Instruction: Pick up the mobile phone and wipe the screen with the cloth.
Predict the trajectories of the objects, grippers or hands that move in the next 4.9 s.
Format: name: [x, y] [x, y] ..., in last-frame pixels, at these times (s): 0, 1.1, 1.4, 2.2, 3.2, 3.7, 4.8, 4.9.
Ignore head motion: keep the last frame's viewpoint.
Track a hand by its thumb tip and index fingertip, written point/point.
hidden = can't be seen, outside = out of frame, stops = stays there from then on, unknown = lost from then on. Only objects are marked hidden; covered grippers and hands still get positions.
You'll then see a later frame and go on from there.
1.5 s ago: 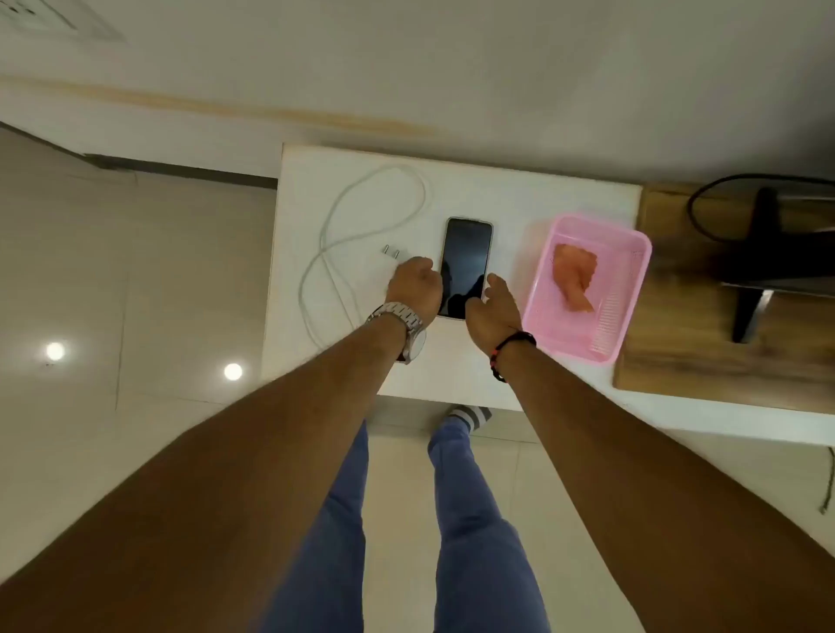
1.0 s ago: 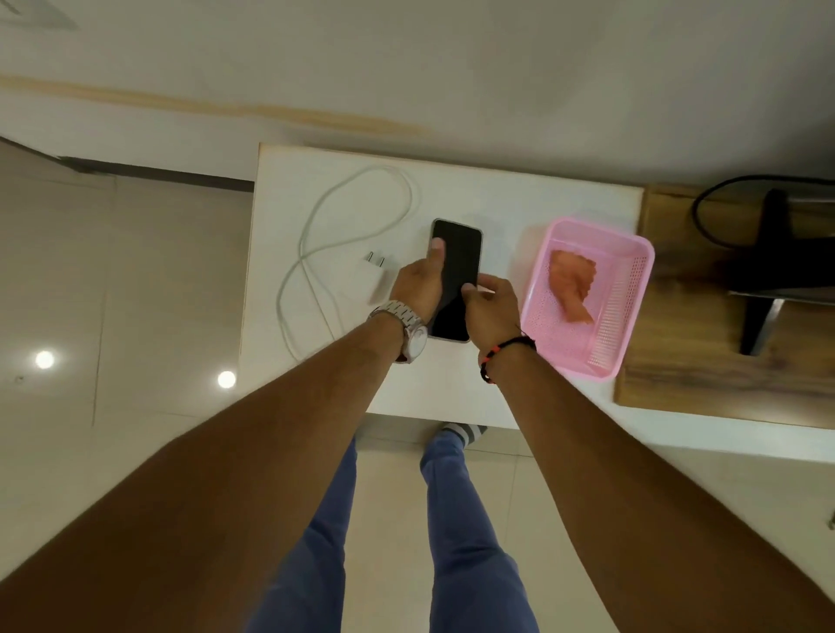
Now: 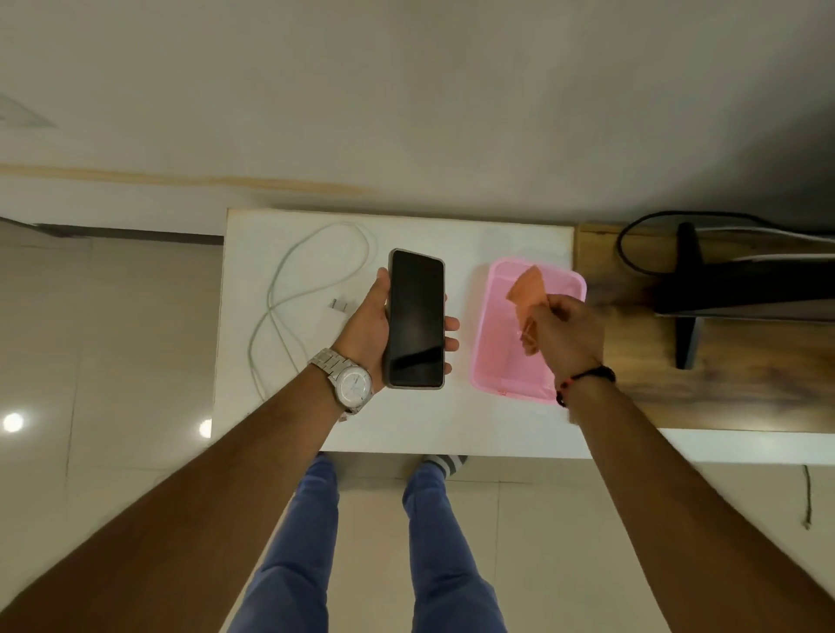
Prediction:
black smartphone: [416, 320] [419, 263] [405, 247] [461, 214] [419, 189] [338, 270] [404, 334] [411, 341]
small orange cloth: [527, 304] [371, 284] [368, 197] [405, 144] [350, 290] [290, 350] [351, 262] [390, 148]
left hand: [384, 271]/[445, 303] [357, 169]/[480, 228] [349, 142]/[466, 194] [394, 103]/[526, 158] [349, 114]/[480, 161] [271, 176]/[411, 221] [353, 235]/[451, 276] [365, 249]/[476, 283]
right hand: [534, 293]/[526, 326] [413, 404]/[373, 387] [382, 332]/[327, 235] [428, 247]/[392, 163] [416, 388]/[357, 305] [360, 443]/[303, 355] [407, 347]/[364, 277] [426, 220]/[377, 156]

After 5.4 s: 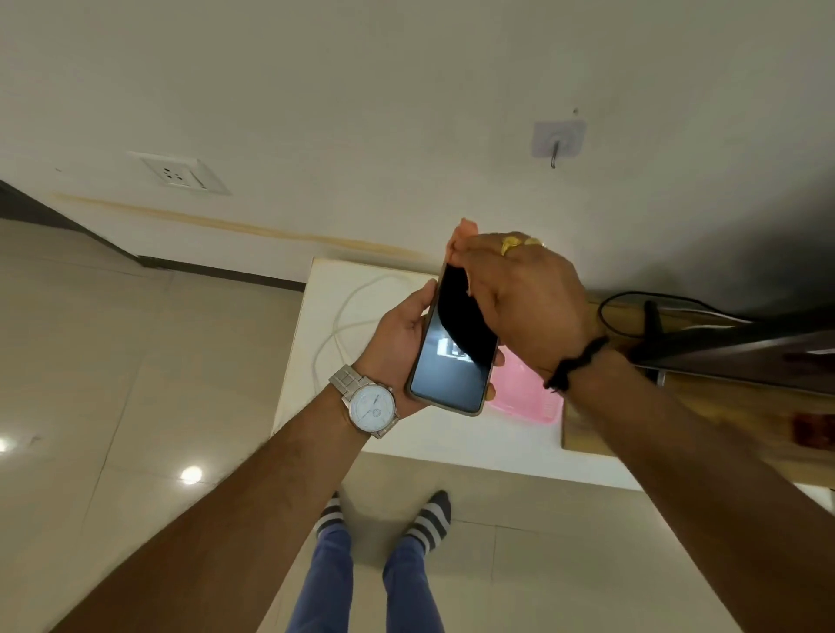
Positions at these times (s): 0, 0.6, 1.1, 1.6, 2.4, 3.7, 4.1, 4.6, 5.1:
black smartphone: [461, 329] [431, 311] [433, 303] [458, 327] [463, 342] [466, 340] [473, 349] [478, 342] [486, 345]
small orange cloth: [462, 240] [408, 315] [407, 355] [423, 332] [433, 345] [524, 330] [492, 358] [466, 346] [491, 287]
left hand: [444, 286]/[494, 308] [414, 274]/[465, 297] [410, 269]/[465, 291] [437, 284]/[470, 305] [438, 306]/[484, 332] [449, 297]/[507, 322] [453, 305]/[515, 335] [455, 303]/[507, 319] [464, 300]/[520, 317]
right hand: [469, 272]/[457, 256] [421, 360]/[409, 325] [435, 395]/[408, 362] [439, 379]/[427, 352] [448, 393]/[433, 364] [554, 310]/[534, 300] [507, 327]/[475, 324] [465, 372]/[448, 365] [512, 346]/[489, 327]

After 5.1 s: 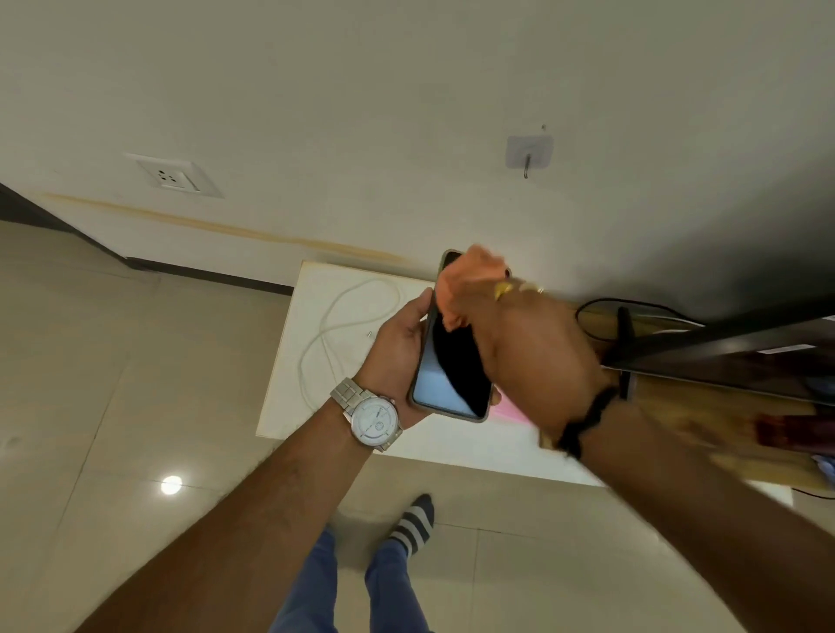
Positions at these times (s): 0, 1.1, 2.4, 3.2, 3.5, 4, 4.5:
black smartphone: [461, 335] [459, 348] [434, 309] [427, 301] [430, 300] [442, 318] [458, 333]
small orange cloth: [465, 281] [461, 296] [438, 350] [456, 374] [454, 373] [471, 338] [501, 264]
left hand: [441, 294]/[492, 310] [446, 299]/[490, 323] [410, 276]/[470, 294] [402, 266]/[461, 283] [403, 266]/[468, 281] [428, 280]/[479, 297] [443, 288]/[498, 312]
right hand: [483, 335]/[463, 317] [476, 337]/[455, 317] [475, 407]/[443, 365] [479, 422]/[460, 384] [477, 417]/[455, 388] [499, 363]/[472, 344] [541, 281]/[506, 276]

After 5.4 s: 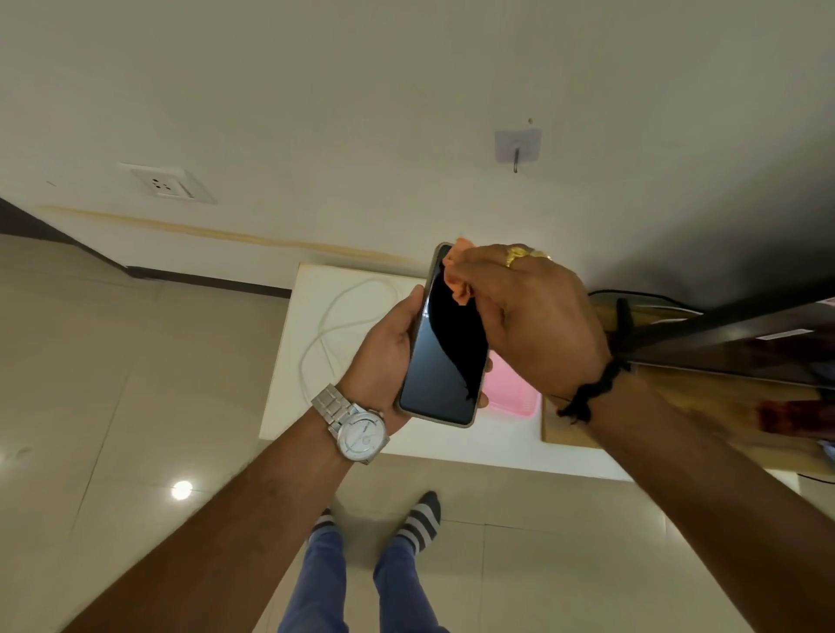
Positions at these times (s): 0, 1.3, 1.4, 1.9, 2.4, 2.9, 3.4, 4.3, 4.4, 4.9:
black smartphone: [451, 335] [441, 317] [450, 331] [451, 326] [441, 316] [432, 321] [457, 350] [441, 341] [428, 333] [424, 338]
small orange cloth: [457, 268] [421, 354] [449, 294] [465, 253] [414, 366] [433, 358] [451, 284] [461, 278] [441, 335] [415, 372]
left hand: [429, 290]/[489, 314] [418, 280]/[470, 303] [427, 287]/[477, 306] [433, 283]/[481, 302] [410, 280]/[469, 307] [406, 284]/[464, 303] [438, 303]/[483, 323] [410, 302]/[464, 316] [400, 297]/[447, 308] [397, 304]/[448, 320]
right hand: [479, 287]/[463, 281] [443, 396]/[413, 377] [473, 320]/[453, 313] [489, 272]/[468, 265] [414, 406]/[401, 372] [452, 387]/[425, 369] [476, 297]/[453, 291] [487, 297]/[462, 293] [453, 356]/[440, 350] [439, 422]/[413, 395]

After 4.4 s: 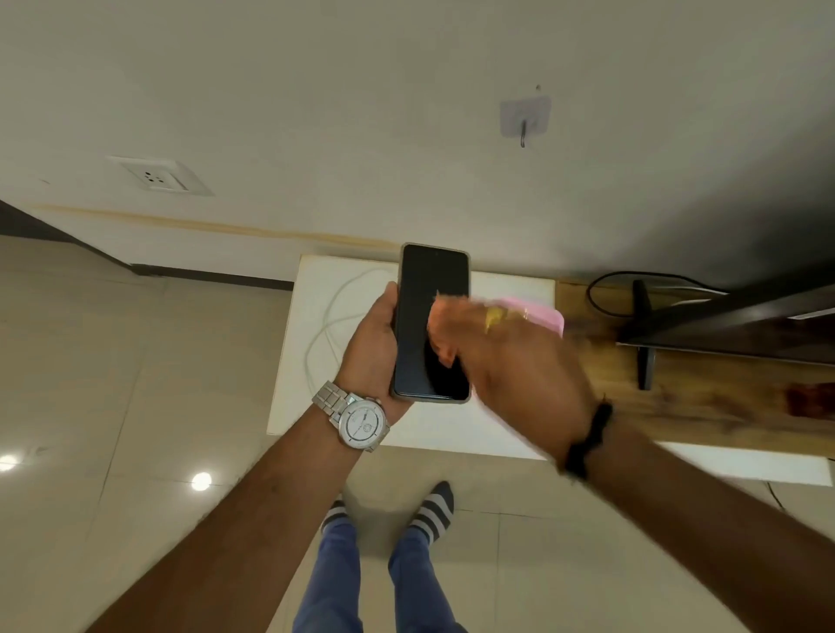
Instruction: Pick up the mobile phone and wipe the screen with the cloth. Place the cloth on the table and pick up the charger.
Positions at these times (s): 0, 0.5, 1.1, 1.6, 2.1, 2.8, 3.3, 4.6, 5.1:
black smartphone: [432, 322] [428, 328] [448, 343] [429, 307] [443, 319] [425, 325] [425, 330] [420, 343] [420, 343]
small orange cloth: [445, 325] [420, 366] [444, 282] [415, 331] [466, 239] [411, 363] [429, 370] [442, 399] [444, 365]
left hand: [401, 286]/[451, 296] [398, 293]/[453, 308] [423, 298]/[467, 314] [404, 272]/[458, 289] [418, 279]/[472, 296] [396, 295]/[447, 310] [386, 300]/[439, 315] [421, 334]/[395, 344] [441, 351]/[434, 353]
right hand: [458, 347]/[445, 341] [446, 417]/[417, 389] [464, 301]/[442, 285] [423, 375]/[402, 350] [492, 255]/[468, 249] [420, 412]/[401, 387] [441, 398]/[420, 381] [458, 383]/[449, 378] [457, 367]/[455, 363]

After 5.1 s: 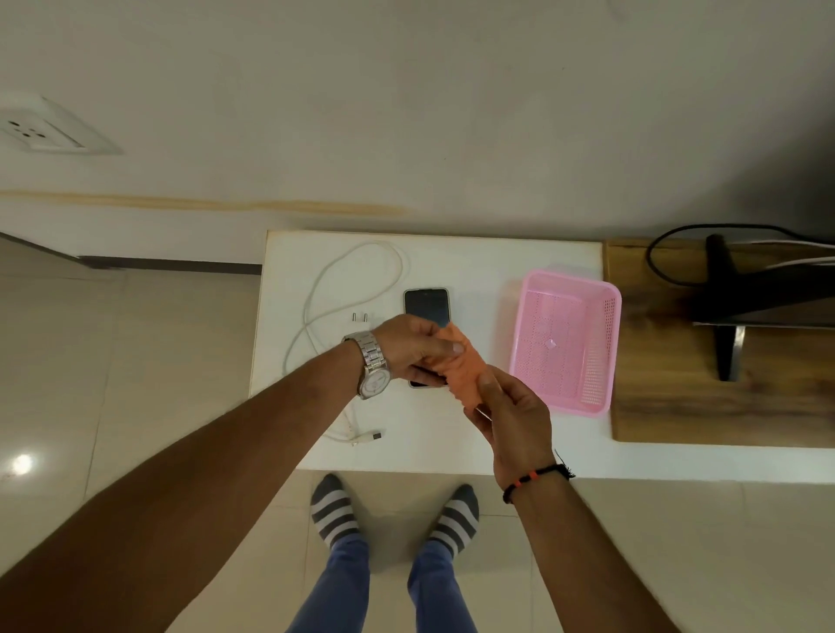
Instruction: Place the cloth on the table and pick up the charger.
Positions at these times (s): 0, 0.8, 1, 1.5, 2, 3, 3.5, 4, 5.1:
small orange cloth: [463, 367] [466, 362] [466, 360] [481, 333] stops
white charger adapter: [357, 330] [357, 330] [357, 330] [357, 330] [357, 330] [357, 330] [294, 345] [280, 270] [193, 266]
white USB cable: [309, 324] [309, 324] [309, 324] [309, 324] [309, 324] [309, 324] [314, 338] [302, 380] [204, 375]
left hand: [459, 353]/[449, 355] [484, 348]/[479, 353] [479, 335]/[474, 335] [471, 291]/[480, 273] [465, 348]/[483, 324] [365, 315]/[348, 322] [280, 315]/[289, 325] [229, 257]/[258, 263] [122, 248]/[138, 243]
right hand: [484, 376]/[481, 368] [472, 379]/[503, 352] [470, 379]/[473, 386] [490, 365]/[509, 351] [469, 374]/[471, 355] [387, 437]/[384, 432] [357, 444]/[358, 438] [256, 316]/[255, 302] [110, 283]/[141, 266]

